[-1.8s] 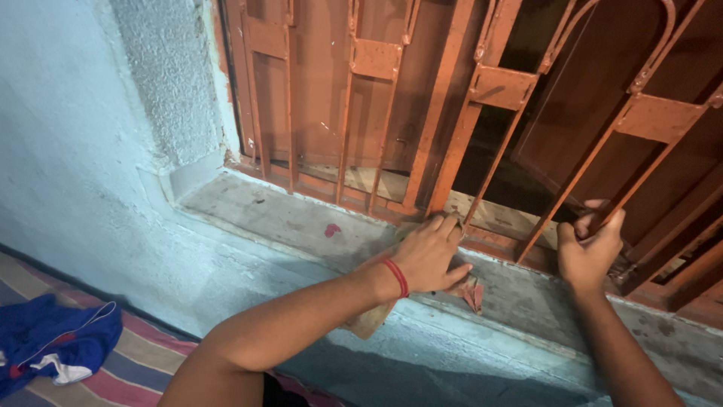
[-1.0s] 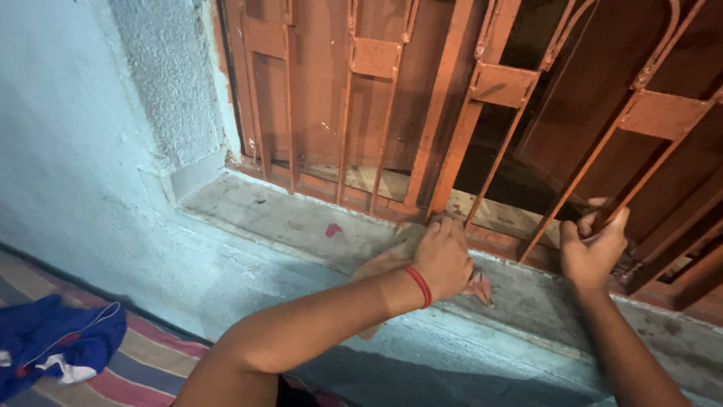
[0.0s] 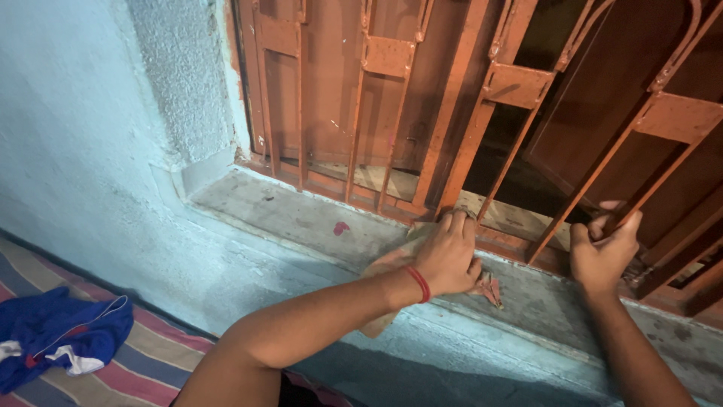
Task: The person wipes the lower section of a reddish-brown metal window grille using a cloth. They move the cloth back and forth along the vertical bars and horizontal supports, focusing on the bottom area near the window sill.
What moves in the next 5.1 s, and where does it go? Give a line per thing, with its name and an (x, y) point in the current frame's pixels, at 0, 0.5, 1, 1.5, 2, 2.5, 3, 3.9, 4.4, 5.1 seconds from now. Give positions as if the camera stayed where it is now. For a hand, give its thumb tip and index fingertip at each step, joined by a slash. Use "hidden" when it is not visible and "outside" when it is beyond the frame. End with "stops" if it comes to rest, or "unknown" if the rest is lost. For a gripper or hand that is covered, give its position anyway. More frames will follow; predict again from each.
dirty olive and pink cloth: (407, 253) (415, 247) (415, 289) (414, 289) (409, 293) (405, 292) (410, 291) (420, 253) (422, 291) (415, 250)
left hand: (477, 260)/(467, 231) (479, 269)/(456, 225) (498, 250)/(467, 216) (478, 261)/(469, 234) (506, 260)/(465, 223) (501, 237)/(472, 223) (488, 267)/(467, 225) (483, 270)/(462, 224) (458, 248)/(444, 240) (457, 206)/(465, 180)
right hand: (584, 224)/(603, 210) (583, 225)/(606, 209) (586, 227)/(607, 212) (587, 227)/(609, 212) (586, 226)/(608, 212) (585, 226)/(607, 212) (584, 227)/(606, 212) (585, 229)/(607, 213) (584, 228)/(609, 212) (597, 227)/(635, 202)

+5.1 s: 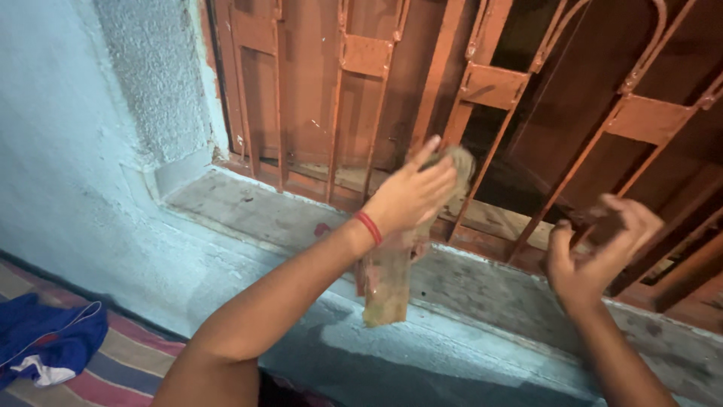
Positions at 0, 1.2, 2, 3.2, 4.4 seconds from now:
dirty olive and pink cloth: (398, 249) (415, 239) (414, 229) (424, 214) (422, 201)
left hand: (439, 203)/(446, 178) (450, 178)/(462, 141) (435, 200)/(452, 162) (441, 175)/(461, 131) (446, 173)/(461, 132)
right hand: (573, 222)/(607, 198) (441, 288)/(456, 281) (508, 223)/(558, 178) (506, 225)/(547, 183) (504, 223)/(549, 182)

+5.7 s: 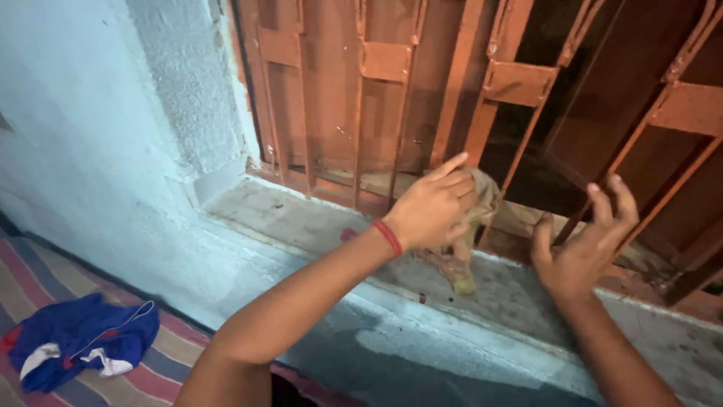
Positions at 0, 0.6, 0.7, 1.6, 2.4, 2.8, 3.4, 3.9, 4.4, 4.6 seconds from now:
dirty olive and pink cloth: (465, 235) (473, 255) (480, 248) (481, 251) (523, 231) (545, 235) (591, 186) (595, 205) (581, 180) (584, 162)
left hand: (464, 226)/(467, 201) (475, 199)/(489, 175) (475, 195)/(481, 171) (402, 162)/(400, 147) (401, 168)/(400, 155) stops
right hand: (552, 214)/(596, 184) (483, 221)/(496, 178) (502, 215)/(516, 175) (484, 215)/(537, 173) (554, 240)/(568, 200) (510, 234)/(630, 192) (616, 154)/(651, 123) (598, 219)/(645, 146) (589, 172)/(631, 138) (620, 138)/(646, 116)

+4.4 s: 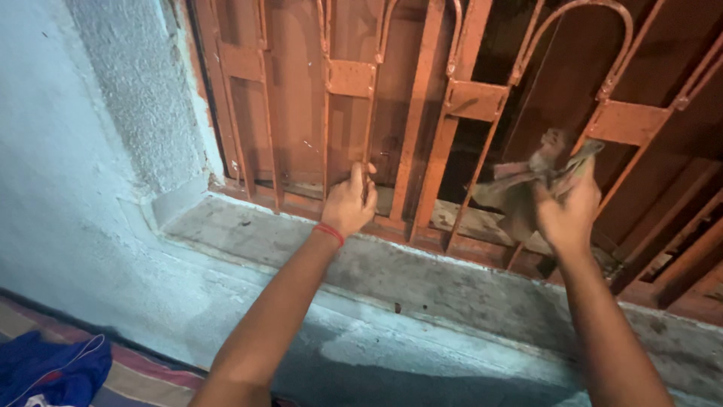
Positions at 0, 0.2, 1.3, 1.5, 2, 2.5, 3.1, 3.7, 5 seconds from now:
dirty olive and pink cloth: (531, 187) (533, 170) (512, 192) (523, 159) (505, 229) (524, 177) (509, 208) (522, 168) (523, 167)
left hand: (372, 184)/(369, 170) (371, 185)/(369, 170) (369, 186)/(367, 171) (368, 185)/(366, 170) (383, 182)/(373, 158) (413, 200)/(362, 148) (416, 198)/(367, 151) (413, 196)/(367, 153) (415, 198)/(365, 157)
right hand: (537, 179)/(569, 149) (560, 149)/(579, 130) (534, 165)/(551, 151) (553, 134)/(571, 118) (514, 213)/(514, 199) (547, 147)/(550, 139) (527, 184)/(525, 177) (548, 141)/(567, 146) (551, 137)/(568, 132)

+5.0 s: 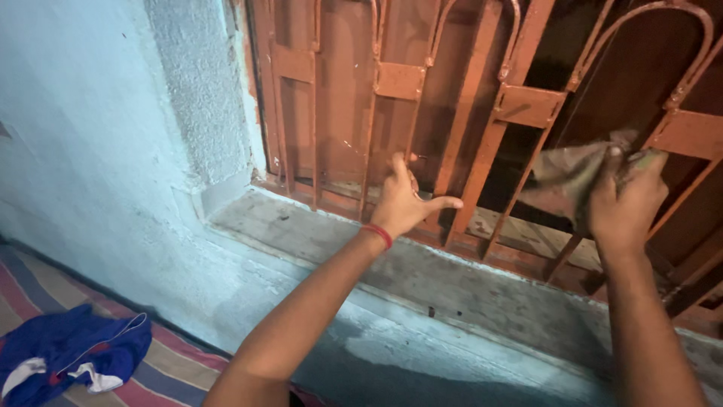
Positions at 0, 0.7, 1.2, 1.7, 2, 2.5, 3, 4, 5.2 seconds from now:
dirty olive and pink cloth: (578, 179) (540, 243) (580, 182) (542, 248) (550, 231) (556, 217) (558, 226) (551, 238) (550, 236)
right hand: (614, 148)/(634, 143) (559, 224)/(574, 220) (622, 152)/(631, 147) (558, 234)/(573, 227) (572, 213)/(590, 213) (585, 195)/(602, 192) (552, 226)/(590, 203) (556, 227)/(562, 215) (566, 235)/(575, 216)

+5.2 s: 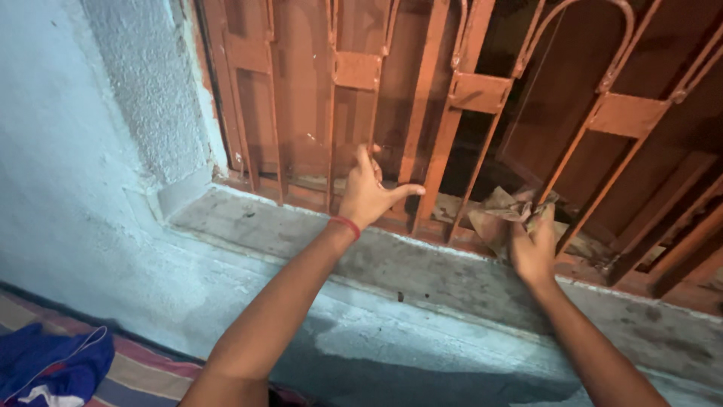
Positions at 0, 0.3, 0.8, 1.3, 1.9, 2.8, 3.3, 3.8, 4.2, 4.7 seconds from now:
dirty olive and pink cloth: (506, 217) (534, 163) (504, 225) (545, 164) (502, 226) (536, 174) (509, 223) (546, 188) (513, 226) (532, 196)
left hand: (423, 190)/(376, 149) (422, 191)/(376, 148) (423, 192)/(377, 149) (424, 191)/(376, 150) (423, 193)/(375, 148) (424, 191)/(378, 150) (416, 173)/(379, 150) (512, 226)/(508, 223) (595, 337)/(624, 338) (582, 331)/(625, 342)
right hand: (520, 216)/(527, 197) (549, 155)/(560, 140) (515, 205)/(513, 199) (560, 151)/(567, 137) (511, 213)/(518, 204) (555, 169)/(568, 152) (524, 222)/(546, 197) (552, 180)/(570, 168) (525, 218)/(541, 193) (547, 179)/(557, 162)

